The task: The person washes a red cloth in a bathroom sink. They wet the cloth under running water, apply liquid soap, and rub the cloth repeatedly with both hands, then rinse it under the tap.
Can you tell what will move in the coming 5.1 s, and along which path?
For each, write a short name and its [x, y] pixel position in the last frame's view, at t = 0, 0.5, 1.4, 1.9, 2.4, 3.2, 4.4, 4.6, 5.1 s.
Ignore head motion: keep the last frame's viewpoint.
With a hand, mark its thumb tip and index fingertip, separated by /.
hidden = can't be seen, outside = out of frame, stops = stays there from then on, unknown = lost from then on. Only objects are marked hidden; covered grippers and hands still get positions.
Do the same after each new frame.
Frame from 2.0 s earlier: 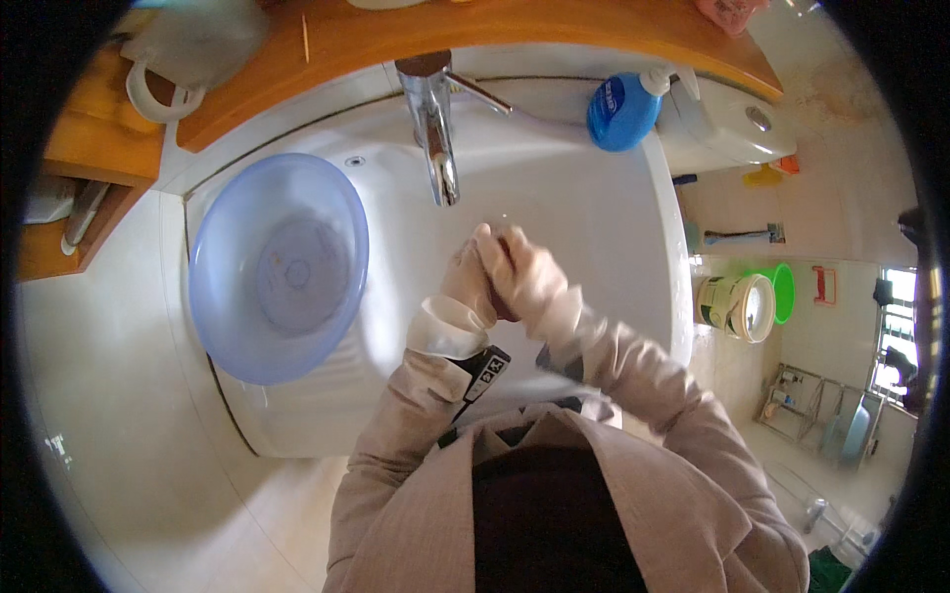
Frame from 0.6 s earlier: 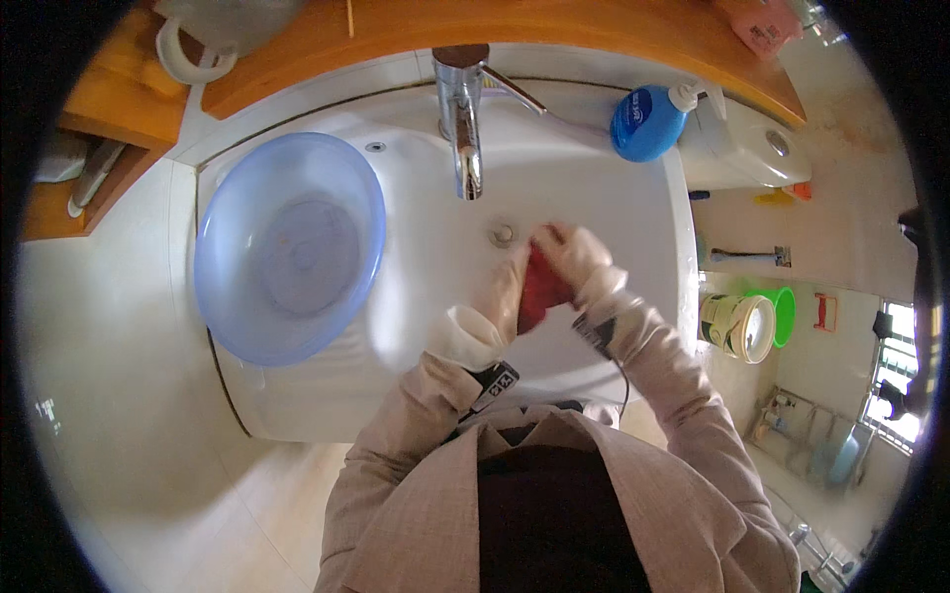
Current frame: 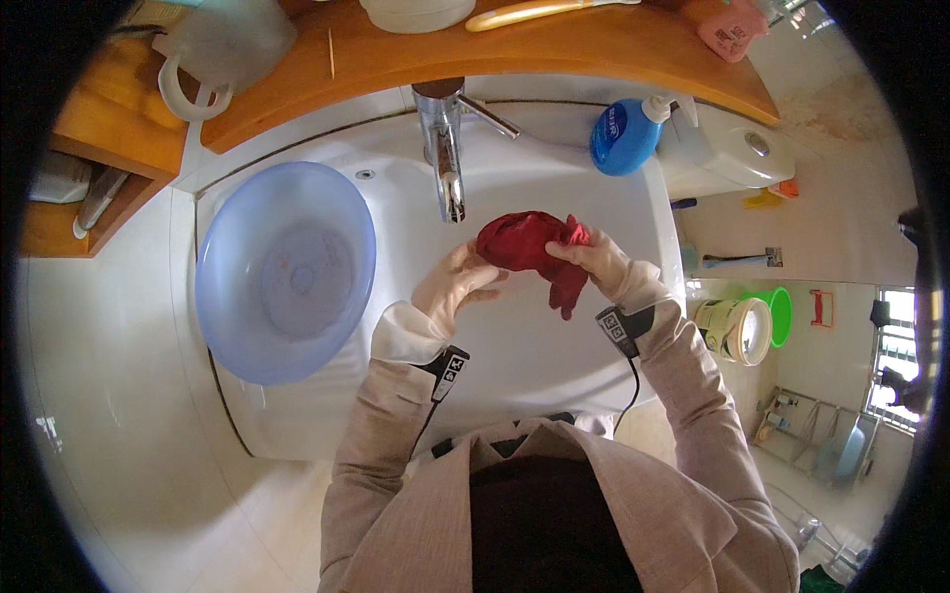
red cloth: [534, 246] [559, 277] [537, 250] [518, 261] [500, 266] [521, 275] [508, 283] [496, 266] [488, 281]
left hand: [491, 260]/[492, 242] [483, 251]/[509, 249] [509, 238]/[514, 243] [500, 247]/[516, 249] [471, 242]/[495, 257] [489, 268]/[496, 258] [479, 279]/[486, 264] [476, 270]/[479, 259] [511, 292]/[525, 294]
right hand: [550, 249]/[547, 245] [568, 264]/[551, 244] [545, 230]/[545, 219] [489, 245]/[501, 252] [498, 257]/[509, 256] [537, 245]/[522, 236] [539, 271]/[534, 261] [515, 258]/[518, 242] [480, 269]/[488, 275]

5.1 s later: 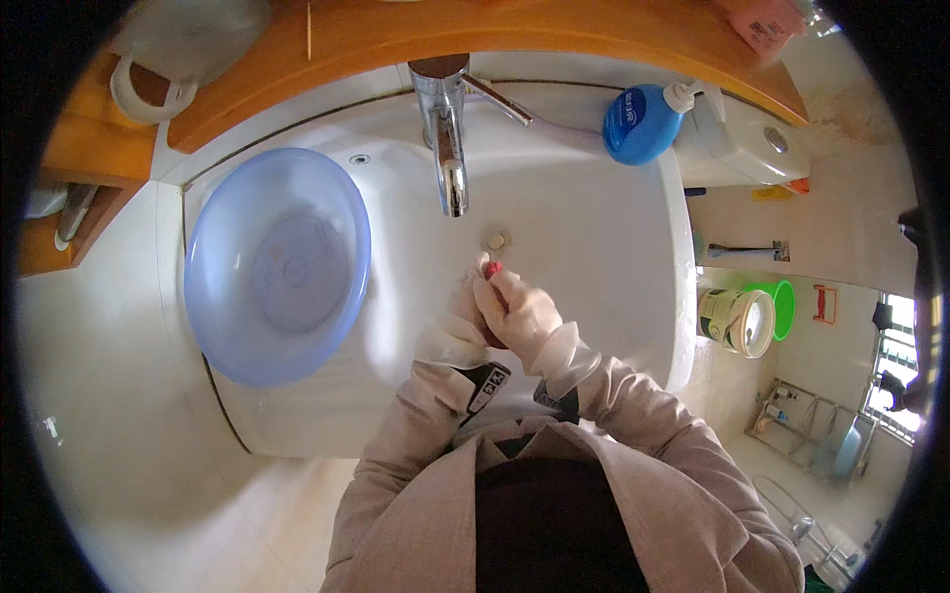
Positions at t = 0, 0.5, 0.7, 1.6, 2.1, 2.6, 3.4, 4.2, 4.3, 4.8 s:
red cloth: [491, 273] [495, 243] [491, 251] [482, 276] [475, 275] [486, 261] [482, 273] [493, 246] [471, 248] [473, 262]
left hand: [515, 284]/[530, 286] [482, 261]/[479, 256] [476, 283]/[467, 281] [459, 253]/[485, 262] [467, 252]/[485, 250] [478, 268]/[476, 267] [467, 258]/[484, 254] [458, 256]/[452, 256] [469, 267]/[459, 258] [461, 251]/[460, 264]
right hand: [484, 262]/[491, 267] [510, 226]/[524, 211] [521, 226]/[523, 211] [474, 278]/[475, 262] [476, 260]/[481, 262] [495, 244]/[505, 224] [475, 291]/[477, 277] [509, 221]/[523, 207] [484, 243]/[486, 224] [476, 265]/[476, 246]

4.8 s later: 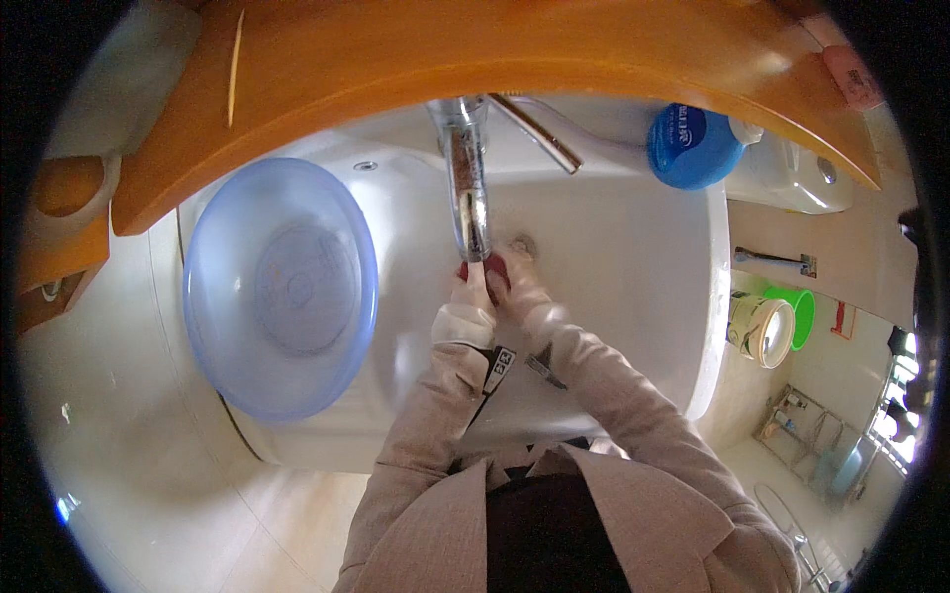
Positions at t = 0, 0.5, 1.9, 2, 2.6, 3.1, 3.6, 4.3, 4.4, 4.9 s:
red cloth: [493, 268] [495, 293] [492, 297] [497, 282] [522, 263] [517, 253] [491, 281] [515, 261] [507, 281] [496, 253]
left hand: [480, 257]/[479, 267] [510, 271]/[512, 272] [470, 251]/[496, 268] [486, 258]/[506, 268] [478, 276]/[477, 274] [466, 277]/[457, 284] [466, 245]/[493, 267] [497, 269]/[499, 264] [509, 280]/[514, 267] [466, 268]/[429, 249]
right hand: [496, 273]/[497, 251] [484, 255]/[491, 258] [495, 322]/[494, 302] [490, 304]/[490, 289] [543, 220]/[557, 216] [567, 215]/[572, 204] [487, 317]/[493, 304] [523, 308]/[513, 298] [541, 284]/[532, 271] [585, 217]/[594, 210]

